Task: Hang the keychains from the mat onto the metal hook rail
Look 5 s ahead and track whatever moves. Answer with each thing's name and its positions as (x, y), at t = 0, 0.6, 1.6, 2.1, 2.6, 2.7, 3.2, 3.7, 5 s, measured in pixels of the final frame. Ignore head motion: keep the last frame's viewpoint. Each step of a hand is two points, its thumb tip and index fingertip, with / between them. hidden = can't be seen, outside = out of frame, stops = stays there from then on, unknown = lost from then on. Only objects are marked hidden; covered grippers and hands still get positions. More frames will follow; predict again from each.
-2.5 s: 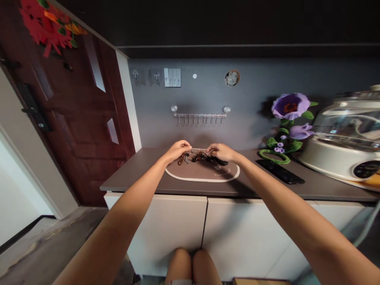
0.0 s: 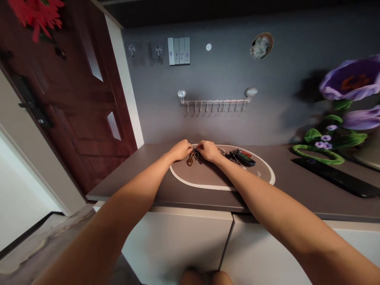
pink loop keychain: (193, 151) (192, 149) (197, 155) (196, 146) (193, 149) (192, 149) (189, 147) (186, 136) (183, 124)
left hand: (193, 149)/(192, 153) (188, 143)/(188, 147) (189, 133)/(193, 133) (187, 134)/(192, 134) (195, 135)/(196, 138) (195, 135)/(195, 139) (192, 132)/(192, 136) (178, 127)/(181, 131) (176, 127)/(178, 130)
right hand: (199, 148)/(197, 148) (197, 148)/(197, 148) (192, 141)/(191, 138) (199, 133)/(198, 136) (199, 131)/(199, 133) (199, 130)/(199, 133) (196, 134)/(197, 136) (194, 121)/(196, 125) (191, 116)/(190, 116)

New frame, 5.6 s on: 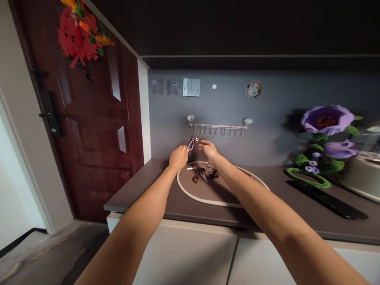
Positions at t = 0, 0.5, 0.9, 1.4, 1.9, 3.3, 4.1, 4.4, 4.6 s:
metal rod with bunch of keys: (214, 173) (225, 173) (225, 174) (225, 174) (226, 174) (234, 175) stops
brown fob keychain: (195, 177) (195, 177) (195, 177) (195, 178) (197, 176) (196, 159) (194, 165) (200, 164) (200, 163)
left hand: (187, 150)/(188, 151) (193, 163)/(195, 162) (192, 168)/(192, 167) (191, 168)/(190, 168) (188, 164)/(188, 166) (194, 150)/(192, 153) (193, 150)/(192, 153) (198, 155)/(197, 158) (198, 156)/(198, 159)
right hand: (199, 145)/(199, 141) (200, 164)/(197, 162) (200, 167)/(197, 167) (200, 167)/(197, 168) (200, 167)/(198, 167) (197, 161)/(197, 162) (204, 152)/(203, 154) stops

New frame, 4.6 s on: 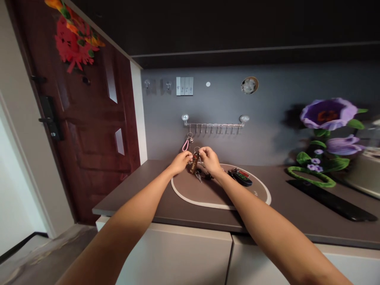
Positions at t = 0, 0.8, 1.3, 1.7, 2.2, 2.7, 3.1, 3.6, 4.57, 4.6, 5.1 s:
metal rod with bunch of keys: (228, 173) (210, 172) (208, 171) (207, 171) (207, 171) (211, 171) (209, 175) (224, 175) stops
brown fob keychain: (194, 163) (195, 156) (194, 143) (193, 144) (195, 146) stops
silver key on ring: (198, 176) (198, 176) (198, 176) (198, 176) (198, 176) (198, 176) (198, 176) (197, 175) (196, 172) (196, 172) (196, 166)
left hand: (193, 156)/(193, 159) (188, 153)/(188, 157) (187, 152)/(188, 157) (187, 152)/(188, 158) (189, 154)/(189, 160) (192, 160)/(193, 161) (194, 164)/(196, 164) (196, 171)/(198, 171) (194, 163)/(193, 166) (194, 163)/(193, 165) (194, 159)/(194, 160)
right hand: (200, 150)/(199, 153) (201, 141)/(200, 143) (200, 132)/(199, 132) (199, 134)/(198, 133) (200, 137)/(199, 137) (202, 142)/(202, 139) (201, 155)/(199, 153) (201, 169)/(197, 170) (198, 169)/(195, 169) (198, 169)/(195, 169) (197, 162)/(195, 162)

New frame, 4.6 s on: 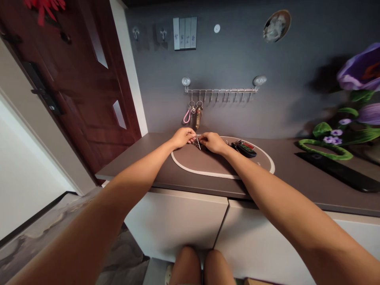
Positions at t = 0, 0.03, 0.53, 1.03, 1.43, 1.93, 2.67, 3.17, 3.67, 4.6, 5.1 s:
metal rod with bunch of keys: (229, 145) (229, 145) (231, 145) (233, 146) (233, 145) (220, 144) (220, 144) (219, 144) (220, 144) (233, 145) (232, 146)
silver key on ring: (198, 143) (198, 143) (198, 137) (199, 138) (202, 134) (209, 119) (206, 105) (205, 108) stops
small black keychain: hidden hidden hidden hidden hidden (210, 148) (210, 148) (210, 148) (210, 148) (205, 144) (204, 143)
left hand: (196, 135)/(196, 138) (196, 135)/(196, 137) (197, 130)/(196, 132) (199, 130)/(198, 132) (198, 131)/(199, 132) (197, 133)/(198, 137) (197, 133)/(199, 137) (197, 133)/(199, 137) (197, 135)/(199, 138) (200, 143)/(200, 142) (200, 142)/(200, 142)
right hand: (201, 141)/(198, 141) (201, 141)/(198, 141) (200, 133)/(198, 133) (201, 131)/(201, 134) (205, 128)/(205, 131) (212, 115)/(212, 118) (210, 100)/(208, 100) (208, 104)/(207, 104) (208, 108)/(207, 107) (208, 142)/(205, 141) (205, 144)/(204, 143)

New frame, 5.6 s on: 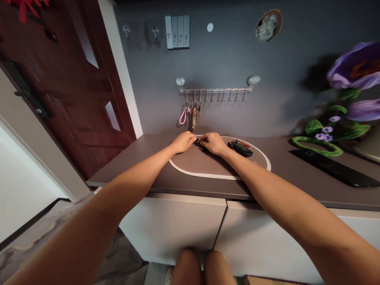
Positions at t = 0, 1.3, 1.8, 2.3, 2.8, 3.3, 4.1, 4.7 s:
metal rod with bunch of keys: (229, 146) (230, 145) (230, 146) (231, 146) (221, 145) (221, 145) (222, 145) (225, 145)
small black keychain: (198, 142) (198, 136) (199, 135) (201, 132) (205, 113) (207, 103) (206, 108) (208, 108)
left hand: (196, 138)/(195, 143) (193, 129)/(193, 135) (196, 133)/(195, 141) (196, 133)/(196, 140) (197, 134)/(199, 138) (197, 134)/(199, 138) (196, 135)/(197, 140) (195, 141)/(196, 140)
right hand: (201, 143)/(200, 141) (201, 134)/(200, 135) (202, 130)/(203, 132) (203, 129)/(204, 131) (208, 110)/(208, 111) (210, 100)/(209, 99) (210, 106)/(209, 105) (212, 113)/(212, 111)

